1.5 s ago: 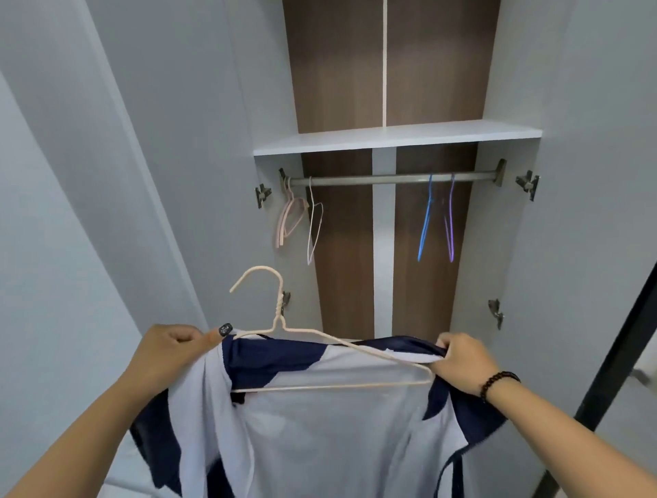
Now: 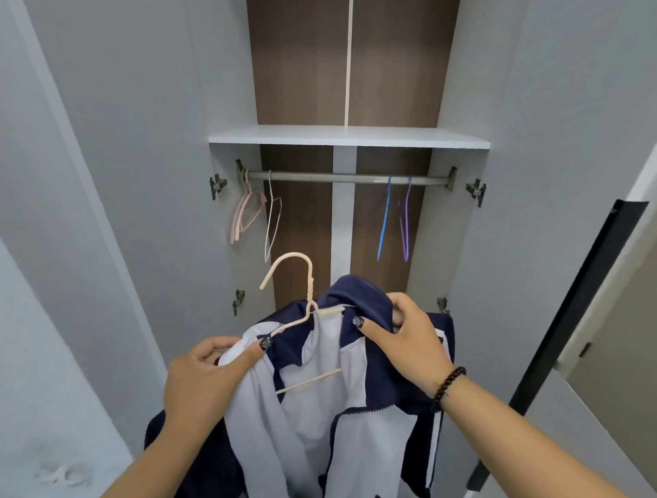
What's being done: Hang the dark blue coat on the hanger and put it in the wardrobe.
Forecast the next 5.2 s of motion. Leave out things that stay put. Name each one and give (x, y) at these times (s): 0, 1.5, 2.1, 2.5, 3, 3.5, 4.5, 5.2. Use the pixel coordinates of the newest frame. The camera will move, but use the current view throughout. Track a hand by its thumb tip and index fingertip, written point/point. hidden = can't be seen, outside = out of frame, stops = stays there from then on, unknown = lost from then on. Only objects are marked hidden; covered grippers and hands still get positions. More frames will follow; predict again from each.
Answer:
dark blue and white coat: (313, 426) (272, 441) (309, 393) (349, 316) (334, 273) (325, 238) (344, 239) (328, 246)
peach wire hanger: (311, 311) (284, 323) (328, 279) (344, 240) (342, 221) (341, 188) (344, 198) (344, 198)
left hand: (264, 342)/(247, 339) (259, 340)/(248, 323) (308, 338)/(287, 310) (326, 305)/(325, 307) (310, 287)/(308, 289) (302, 246)/(296, 239) (325, 258)/(331, 251) (300, 273)/(311, 267)
right hand: (360, 322)/(369, 310) (312, 342)/(307, 352) (344, 305)/(346, 324) (361, 256)/(372, 268) (349, 233)/(356, 245) (344, 198)/(346, 202) (361, 215)/(355, 205) (342, 247)/(333, 243)

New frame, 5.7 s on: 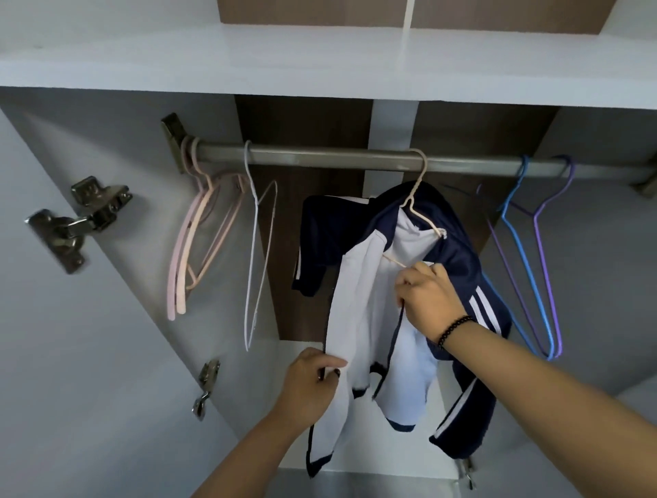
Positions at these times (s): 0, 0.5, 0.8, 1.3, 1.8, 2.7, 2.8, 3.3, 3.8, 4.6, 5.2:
dark blue and white coat: (385, 313) (390, 315) (396, 314) (408, 301) (381, 291) (381, 314) (383, 315) (407, 311) (431, 342) (409, 365) (385, 385)
left hand: (330, 371)/(348, 364) (390, 339)/(376, 352) (359, 319)/(350, 336) (386, 321)/(372, 333) (373, 299)/(360, 317) (329, 305)/(327, 286) (328, 337)/(319, 308) (395, 403)/(380, 383) (406, 387)/(404, 377) (369, 395)/(369, 382) (330, 429)/(336, 410)
right hand: (426, 311)/(410, 312) (408, 275)/(403, 269) (441, 303)/(459, 261) (470, 231)/(472, 237) (398, 270)/(399, 248) (352, 330)/(357, 345) (352, 329)/(359, 346) (362, 328)/(380, 348) (425, 381)/(417, 368) (431, 470)/(435, 478) outside

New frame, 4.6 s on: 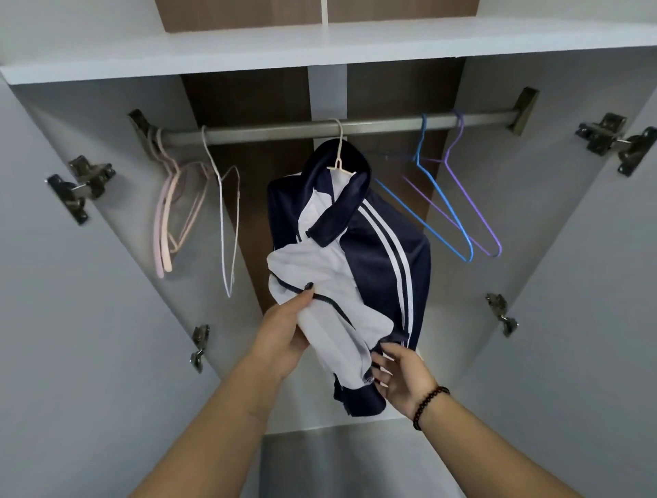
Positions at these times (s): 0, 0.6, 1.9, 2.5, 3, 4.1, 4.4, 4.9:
dark blue and white coat: (349, 272) (331, 285) (340, 268) (336, 270) (340, 271) (335, 271) stops
left hand: (319, 290)/(319, 284) (295, 321)/(299, 312) (338, 381)/(352, 387) (348, 349)/(346, 349) (347, 344)/(344, 341) (323, 340)/(324, 340) (318, 342)/(319, 344) (326, 357)/(323, 361)
right hand: (378, 348)/(381, 352) (348, 371)/(364, 373) (346, 349)/(364, 363) (379, 371)/(367, 336) (365, 361)/(364, 339) (340, 368)/(345, 345) (334, 365)/(339, 344) (338, 361)/(350, 352)

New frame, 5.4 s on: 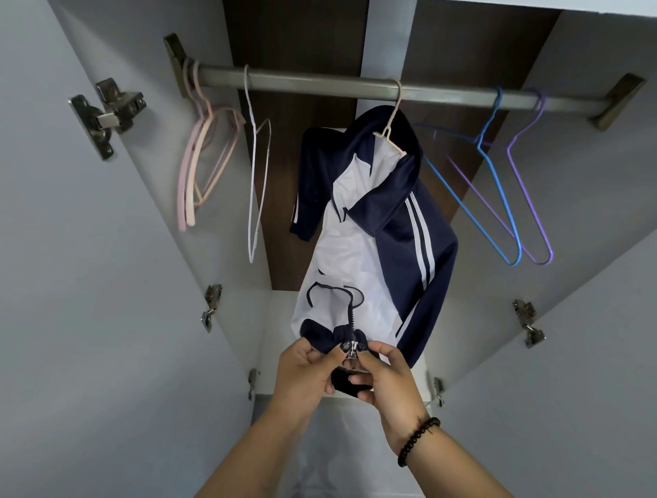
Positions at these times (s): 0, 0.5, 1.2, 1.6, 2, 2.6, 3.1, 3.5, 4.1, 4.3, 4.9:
dark blue and white coat: (370, 249) (371, 251) (361, 249) (343, 252) (341, 262) (347, 263) (360, 241) (360, 234) (363, 224) (367, 215) (375, 223)
left hand: (341, 346)/(341, 353) (340, 361)/(335, 356) (311, 369)/(311, 365) (283, 359)/(284, 355) (264, 382)/(262, 383) (272, 347)/(259, 318) (297, 325)/(274, 343) (282, 354)/(279, 365) (338, 267)/(327, 286) (335, 284)/(313, 303) (349, 285)/(333, 298)
right hand: (357, 351)/(361, 343) (361, 372)/(361, 338) (353, 334)/(354, 315) (331, 324)/(331, 307) (332, 326)/(330, 308) (300, 316)/(293, 301) (319, 288)/(316, 274) (333, 261)/(337, 249) (339, 247)/(347, 236) (348, 235)/(357, 223) (384, 198)/(390, 185)

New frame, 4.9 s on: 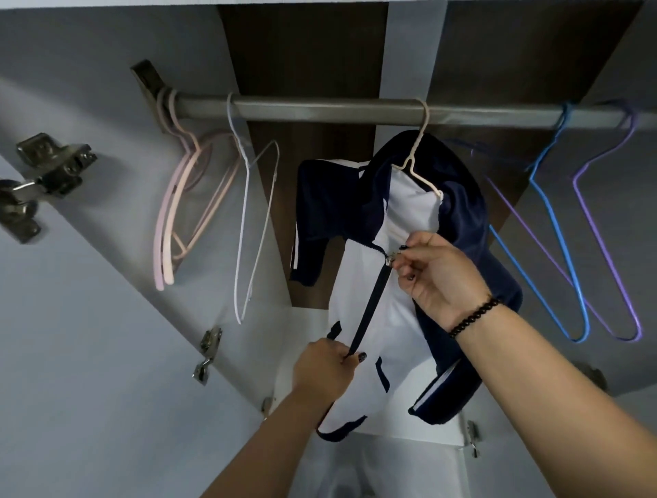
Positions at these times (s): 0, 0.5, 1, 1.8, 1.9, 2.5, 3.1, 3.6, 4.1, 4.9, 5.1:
dark blue and white coat: (390, 282) (398, 275) (399, 259) (402, 302) (405, 301) (388, 278) (407, 293) (382, 284) (402, 284) (371, 320) (371, 320)
left hand: (359, 348)/(337, 370) (361, 266)/(373, 259) (391, 153)/(396, 139) (390, 147)/(370, 163) (384, 164)/(362, 170) (351, 150)/(339, 168) (329, 177)/(338, 161) (343, 205)/(333, 170) (355, 257)/(361, 239) outside outside
right hand: (400, 257)/(406, 243) (452, 248)/(445, 231) (429, 208)/(445, 192) (449, 195)/(449, 192) (454, 210)/(447, 210) (419, 181)/(428, 198) (420, 180)/(425, 195) (415, 214)/(425, 214) (468, 293)/(464, 274) outside outside

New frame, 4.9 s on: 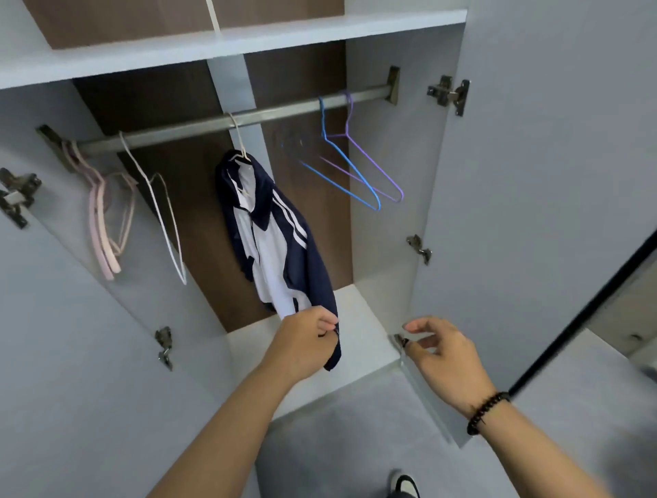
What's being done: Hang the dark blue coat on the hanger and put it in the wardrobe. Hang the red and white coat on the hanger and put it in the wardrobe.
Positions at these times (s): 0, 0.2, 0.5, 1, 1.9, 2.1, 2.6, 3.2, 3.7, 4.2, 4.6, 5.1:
left hand: (329, 330)/(340, 322) (385, 363)/(396, 354) (546, 425)/(559, 417) outside outside outside outside outside outside outside outside outside
right hand: (407, 338)/(403, 328) (466, 382)/(459, 371) (656, 466)/outside outside outside outside outside outside outside outside outside outside

